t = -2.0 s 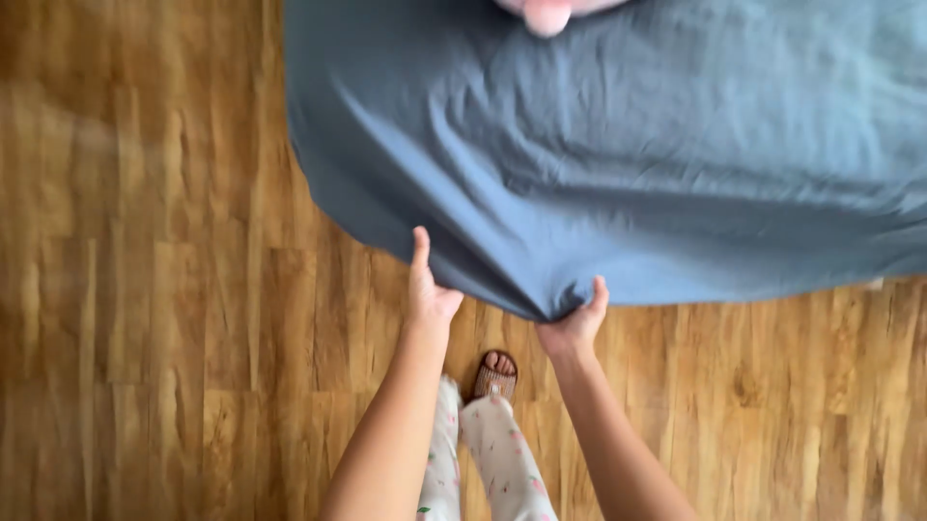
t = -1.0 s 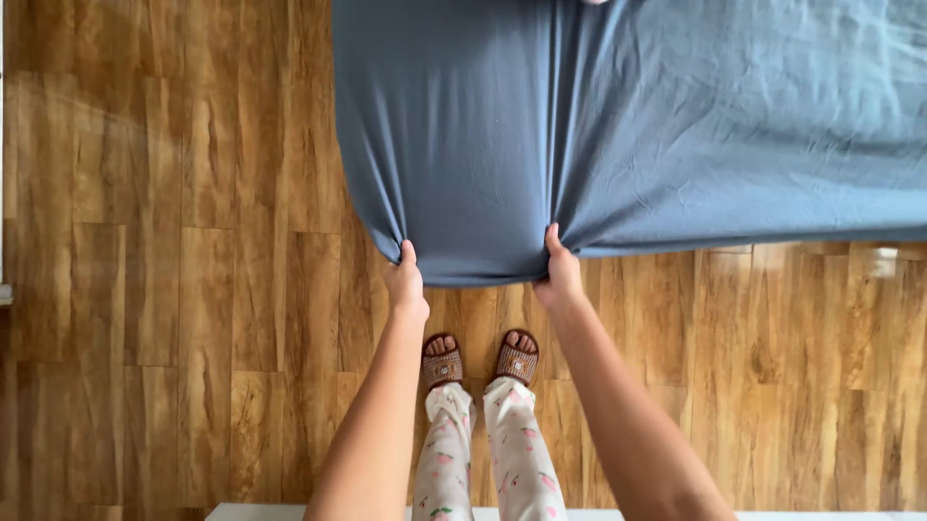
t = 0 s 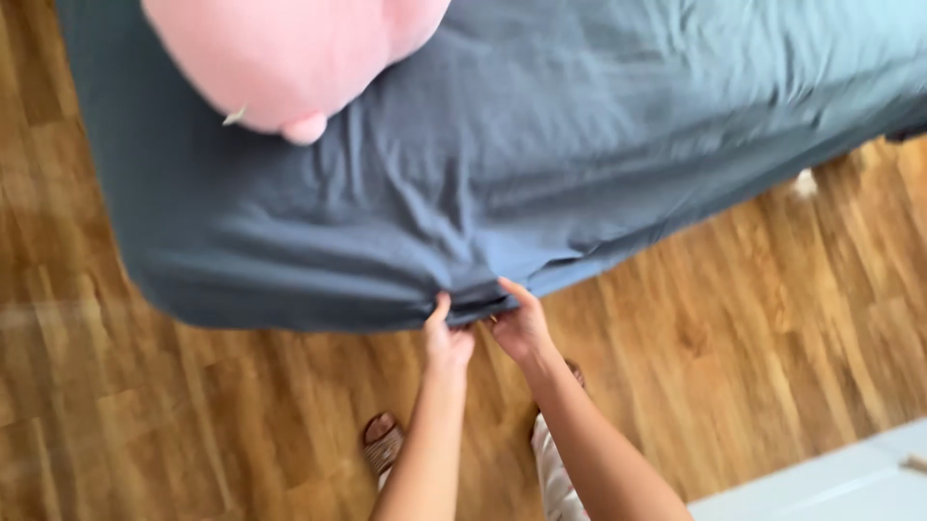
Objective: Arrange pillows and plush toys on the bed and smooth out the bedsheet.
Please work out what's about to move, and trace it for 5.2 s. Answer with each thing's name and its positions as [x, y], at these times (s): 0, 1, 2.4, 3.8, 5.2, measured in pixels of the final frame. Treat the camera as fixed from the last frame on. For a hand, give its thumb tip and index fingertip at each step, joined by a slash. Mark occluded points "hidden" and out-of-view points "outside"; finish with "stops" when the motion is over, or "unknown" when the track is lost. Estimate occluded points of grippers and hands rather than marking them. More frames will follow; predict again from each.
blue bedsheet: [492, 145] [583, 91] [699, 17] outside outside
left hand: [441, 293]/[446, 285] [530, 272]/[531, 273] [592, 230]/[570, 239] [827, 154]/[808, 161] outside
right hand: [503, 280]/[495, 272] [577, 268]/[564, 280] [772, 160]/[736, 177] outside outside

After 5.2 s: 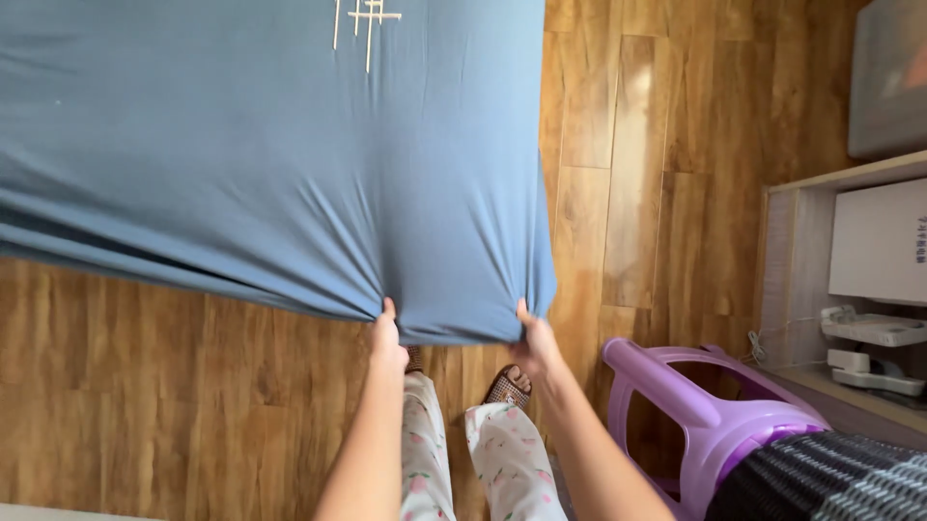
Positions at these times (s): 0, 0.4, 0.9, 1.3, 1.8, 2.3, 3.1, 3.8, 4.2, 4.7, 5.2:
blue bedsheet: [290, 145] [274, 117] outside [223, 75] stops
left hand: [387, 298]/[391, 303] [379, 331]/[366, 345] [483, 177]/[436, 110] [506, 100]/[460, 91] outside outside outside outside/[444, 2] outside outside outside
right hand: [521, 299]/[504, 299] [530, 333]/[528, 345] [465, 140]/[482, 97] [589, 102]/[599, 68] outside outside outside outside outside outside outside

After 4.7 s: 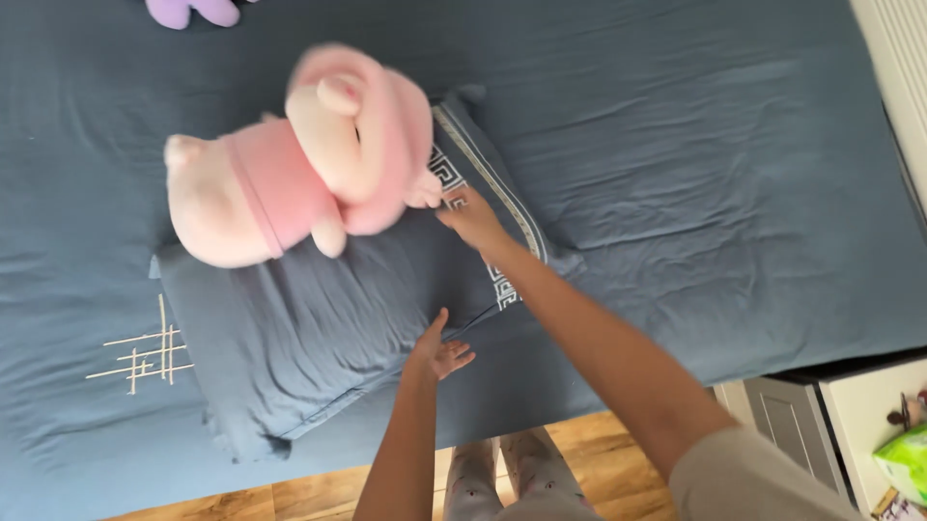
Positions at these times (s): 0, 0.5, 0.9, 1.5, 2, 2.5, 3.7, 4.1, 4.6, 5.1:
blue bedsheet: [478, 217] [478, 217] [478, 217] [550, 340] [557, 340] [587, 356] [601, 328] [654, 305] [665, 247] [665, 196]
pink pig plush with hat and shirt: [301, 162] [221, 63] stops
left hand: [444, 310]/[443, 335] [484, 351]/[489, 345] [528, 422]/[536, 418] [541, 402]/[546, 392] [551, 419]/[534, 416] [560, 440]/[560, 431] [569, 474]/[560, 467] [607, 398]/[602, 369] [627, 246]/[619, 223] [637, 247]/[631, 218]
right hand: [439, 216]/[442, 196] [618, 329]/[618, 311] [625, 406]/[620, 412] [599, 369]/[590, 372] [621, 406]/[611, 401] [682, 424]/[638, 410] [657, 458]/[651, 461] [694, 399]/[695, 380] [635, 240]/[631, 214] [695, 210]/[728, 175]

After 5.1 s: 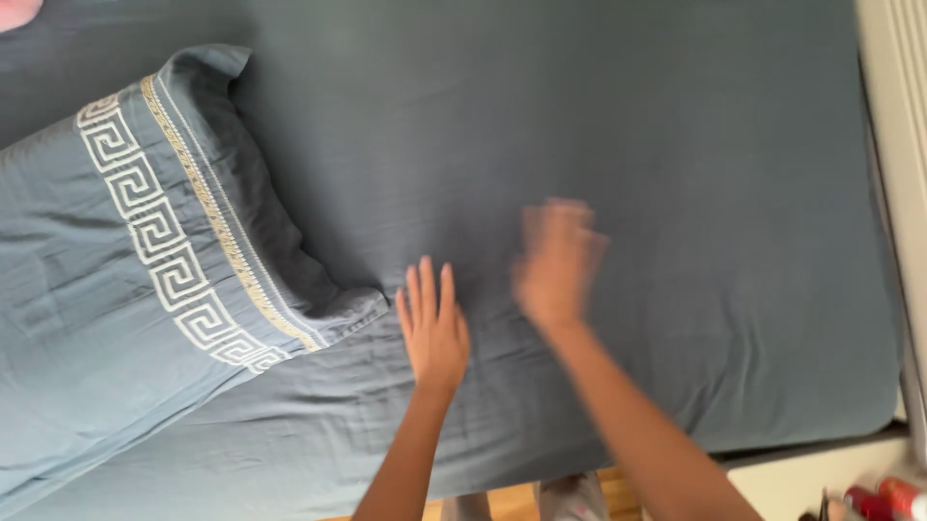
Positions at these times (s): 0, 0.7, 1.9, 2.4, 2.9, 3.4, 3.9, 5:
blue bedsheet: [507, 232] [553, 228] [482, 218] [469, 215] [480, 230] [487, 280] [144, 255] [144, 255]
blue pillow with Greek key trim: [123, 268] [123, 268] [123, 268] [123, 268] [123, 268] [123, 268] [123, 268] [104, 376]
left hand: [453, 308]/[444, 267] [459, 138]/[440, 108] [399, 326]/[365, 312] [448, 334]/[401, 338] [449, 339]/[400, 339] [378, 367]/[368, 352] outside [280, 478]/[256, 476]
right hand: [545, 256]/[586, 209] [451, 177]/[457, 126] [458, 179]/[432, 169] [410, 112]/[405, 60] [405, 165]/[397, 173] [444, 491]/[448, 478] outside [346, 279]/[343, 273]

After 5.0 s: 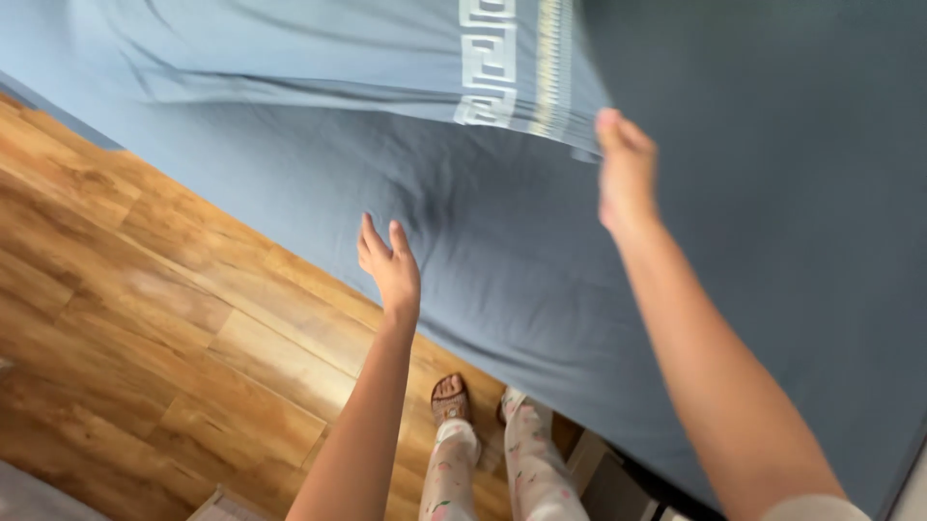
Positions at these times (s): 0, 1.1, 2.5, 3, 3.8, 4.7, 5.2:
blue pillow with Greek key trim: [348, 51] outside [372, 6] [367, 48] outside outside [395, 12]
left hand: [401, 224]/[374, 213] outside [284, 1]/outside [176, 53]/[157, 84] outside outside outside
right hand: [604, 112]/[591, 112] [594, 37]/[638, 11] [441, 76]/[468, 33] [530, 137]/[559, 162] outside outside outside

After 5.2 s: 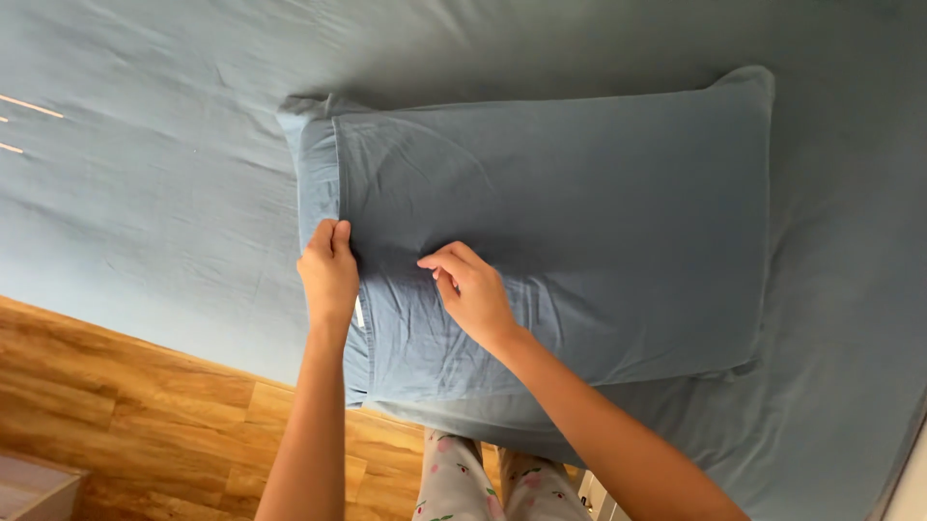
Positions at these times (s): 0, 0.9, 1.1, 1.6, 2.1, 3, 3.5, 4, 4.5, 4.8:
blue pillow with Greek key trim: [529, 243] [511, 249] [524, 251] [512, 262] [511, 251] [642, 305] [588, 286] [588, 324] outside outside
left hand: [346, 224]/[345, 240] [507, 276]/[502, 233] [383, 281]/[360, 247] [331, 229]/[301, 185] [362, 331]/[275, 343] outside [462, 225]/[377, 213] [408, 366]/[426, 361] outside/[726, 370] outside
right hand: [438, 270]/[423, 263] [512, 272]/[516, 228] [677, 275]/[721, 243] [717, 250]/[775, 227] [665, 329]/[642, 340] outside [865, 356]/[891, 330] [838, 336]/[880, 293] outside outside

